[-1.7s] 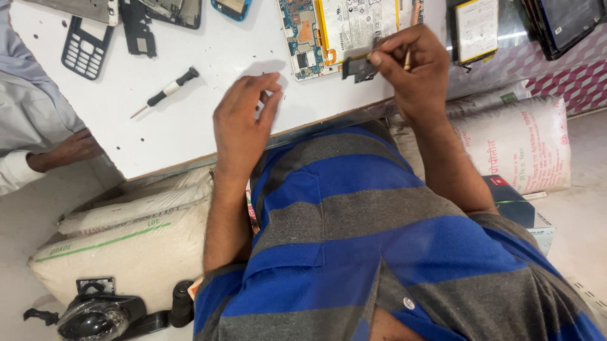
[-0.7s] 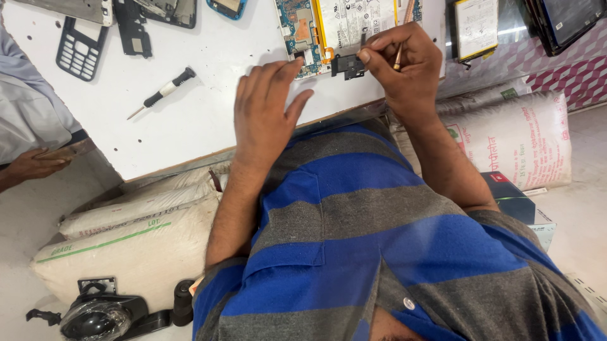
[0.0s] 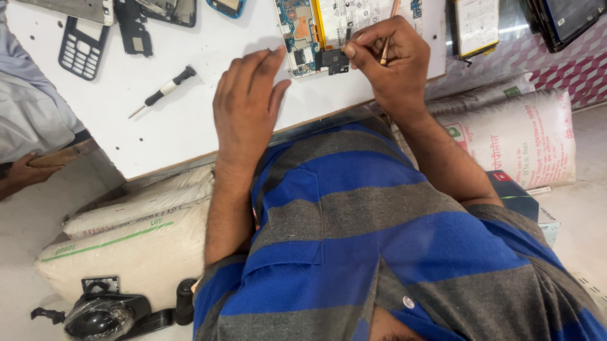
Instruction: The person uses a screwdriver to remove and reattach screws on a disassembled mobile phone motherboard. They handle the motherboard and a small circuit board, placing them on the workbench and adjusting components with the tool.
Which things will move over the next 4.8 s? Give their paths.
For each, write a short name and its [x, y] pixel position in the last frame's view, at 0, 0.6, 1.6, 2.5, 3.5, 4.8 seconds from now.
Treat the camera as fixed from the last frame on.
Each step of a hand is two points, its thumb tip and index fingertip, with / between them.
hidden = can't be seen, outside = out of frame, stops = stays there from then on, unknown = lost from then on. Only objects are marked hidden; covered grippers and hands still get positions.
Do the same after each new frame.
copper precision screwdriver: [388, 38] [362, 34] [395, 21] [337, 51] stops
small black circuit board with metal shield: [332, 62] [310, 67] [301, 60] [301, 62] [304, 63] [306, 66]
left hand: [291, 86]/[279, 48] [304, 84]/[295, 46] [293, 76]/[286, 48] [293, 74]/[290, 54] [294, 78]/[290, 64] [300, 83]/[291, 62]
right hand: [351, 48]/[364, 42] [327, 53]/[336, 44] [361, 12]/[366, 14] [311, 71]/[319, 67] [310, 80]/[318, 69] [334, 64]/[322, 75]

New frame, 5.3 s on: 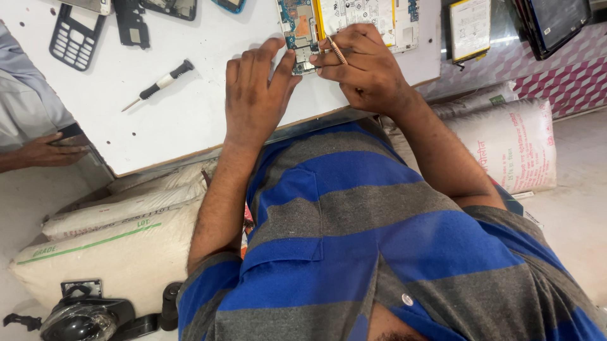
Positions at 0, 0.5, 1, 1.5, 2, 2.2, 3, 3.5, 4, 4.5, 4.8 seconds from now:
copper precision screwdriver: [339, 53] [332, 57] [363, 35] [355, 39] [342, 54] [343, 54] [334, 35] [340, 27] [334, 29] [337, 28] [339, 26]
small black circuit board with metal shield: [305, 61] [305, 59] [310, 56] [310, 55] [314, 54] [315, 53] [310, 56] stops
left hand: [298, 78]/[290, 53] [295, 73]/[295, 63] [297, 71]/[296, 60] [300, 74]/[305, 59] [299, 72]/[308, 61] [301, 71]/[308, 64] [309, 73]/[307, 68] [301, 76]/[301, 74] [315, 95]/[304, 63] stops
right hand: [333, 65]/[323, 74] [322, 67]/[319, 72] [361, 49]/[342, 57] [348, 48]/[336, 60] [330, 61]/[332, 64] [332, 63]/[334, 65] [326, 49]/[320, 48] [336, 42]/[321, 43] [331, 43]/[320, 44] [335, 43]/[322, 45] [339, 45]/[322, 46]

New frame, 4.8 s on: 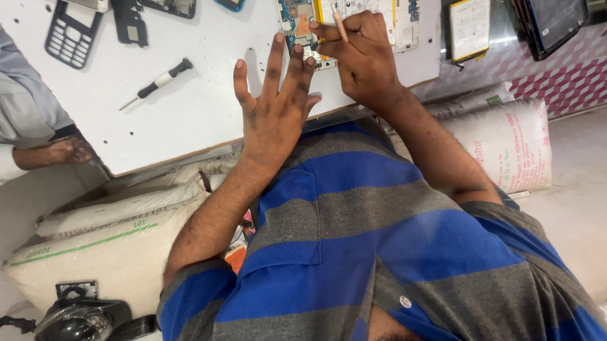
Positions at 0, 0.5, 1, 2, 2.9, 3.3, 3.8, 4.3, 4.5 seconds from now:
copper precision screwdriver: [341, 29] [408, 25] [325, 39] [321, 56] [325, 52] [339, 47] [333, 44] [360, 33] [380, 30]
small black circuit board with metal shield: [311, 56] [302, 54] [295, 54] [292, 58] [297, 59] [305, 60] [297, 57] [278, 71] [278, 71]
left hand: [317, 97]/[306, 62] [313, 93]/[308, 66] [308, 92]/[306, 63] [301, 88]/[295, 57] [296, 86]/[290, 75] [293, 84]/[289, 78] [315, 87]/[309, 58] [324, 95]/[309, 63] [326, 97]/[310, 64]
right hand: [341, 49]/[324, 50] [427, 27]/[387, 17] [325, 56]/[310, 54] [320, 68]/[313, 66] [319, 69]/[310, 57] [338, 63]/[319, 61] [338, 66]/[315, 58] [351, 41]/[334, 30] [422, 23]/[363, 14]

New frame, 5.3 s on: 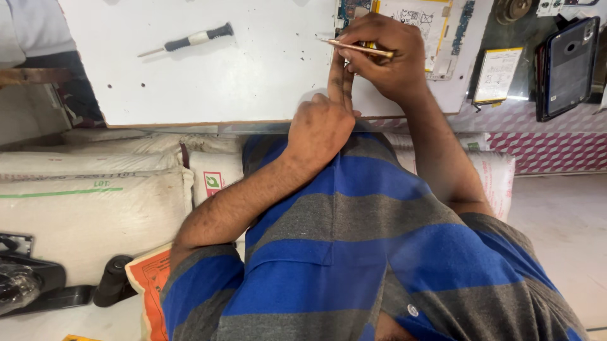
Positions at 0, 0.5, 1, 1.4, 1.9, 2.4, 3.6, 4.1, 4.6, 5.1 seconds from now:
copper precision screwdriver: [358, 48] [340, 62] [353, 56] [366, 45] [363, 48] [365, 51] [362, 51] [361, 53] [366, 46] [363, 47]
left hand: [353, 110]/[345, 68] [353, 122]/[342, 76] [353, 119]/[345, 73] [348, 95]/[348, 64] [319, 58]/[310, 45] [320, 52]/[318, 45] [315, 48]/[312, 43] [320, 52]/[320, 46] [315, 48]/[312, 41] [317, 46]/[315, 40]
right hand: [344, 50]/[344, 41] [324, 63]/[327, 59] [336, 62]/[339, 56] [349, 48]/[354, 42] [349, 52]/[352, 45] [351, 57]/[353, 50] [348, 58]/[350, 48] [346, 60]/[347, 49] [353, 51]/[356, 40] [350, 52]/[359, 45]

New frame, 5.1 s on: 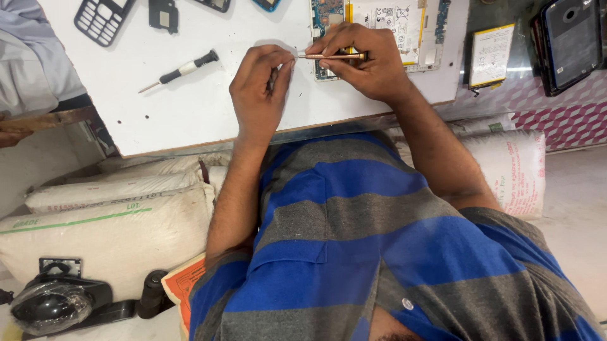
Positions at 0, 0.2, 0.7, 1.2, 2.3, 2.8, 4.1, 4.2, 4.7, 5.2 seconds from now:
copper precision screwdriver: [332, 57] [333, 56] [333, 55] [338, 40] [346, 37] [390, 27] [372, 58] [371, 60] [362, 65] [348, 71]
left hand: [291, 62]/[287, 57] [291, 62]/[287, 57] [292, 62]/[288, 57] [297, 60]/[291, 56] [312, 61]/[298, 44] [312, 71]/[322, 61] [327, 77]/[333, 72] [326, 78]/[332, 74] [322, 76]/[332, 72] [322, 76]/[330, 72]
right hand: [321, 63]/[328, 55] [323, 62]/[330, 53] [323, 60]/[332, 49] [326, 53]/[346, 18] [336, 46]/[361, 3] [385, 34]/outside [364, 69]/[388, 42] [362, 68]/[385, 45] [356, 69]/[374, 52] [348, 72]/[350, 64]

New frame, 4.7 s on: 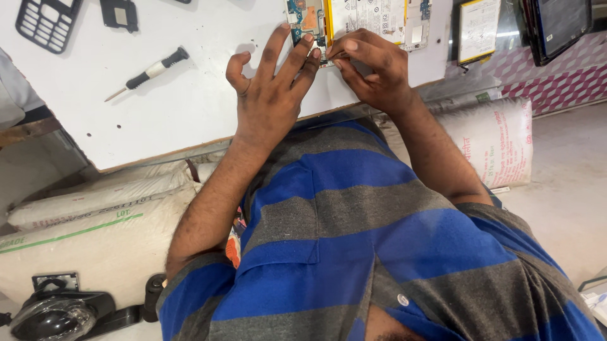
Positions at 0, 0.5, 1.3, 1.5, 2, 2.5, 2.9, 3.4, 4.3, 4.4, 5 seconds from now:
copper precision screwdriver: [339, 54] [324, 62] [324, 61] [329, 59] [320, 63] [325, 55] [328, 53] [326, 59] [322, 61] stops
left hand: [299, 68]/[309, 63] [298, 68]/[307, 63] [298, 69]/[308, 60] [299, 69]/[307, 60] [294, 68]/[305, 57] [296, 67]/[306, 56] [296, 68]/[306, 55] [295, 66]/[305, 55] [295, 68]/[302, 53] stops
right hand: [334, 58]/[348, 40] [324, 63]/[324, 56] [318, 65]/[326, 53] [323, 70]/[333, 45] [325, 64]/[328, 52] [314, 68]/[331, 45] [319, 62]/[334, 41] [319, 70]/[334, 55] [335, 69]/[346, 56] [344, 65]/[333, 56] [346, 68]/[343, 59]

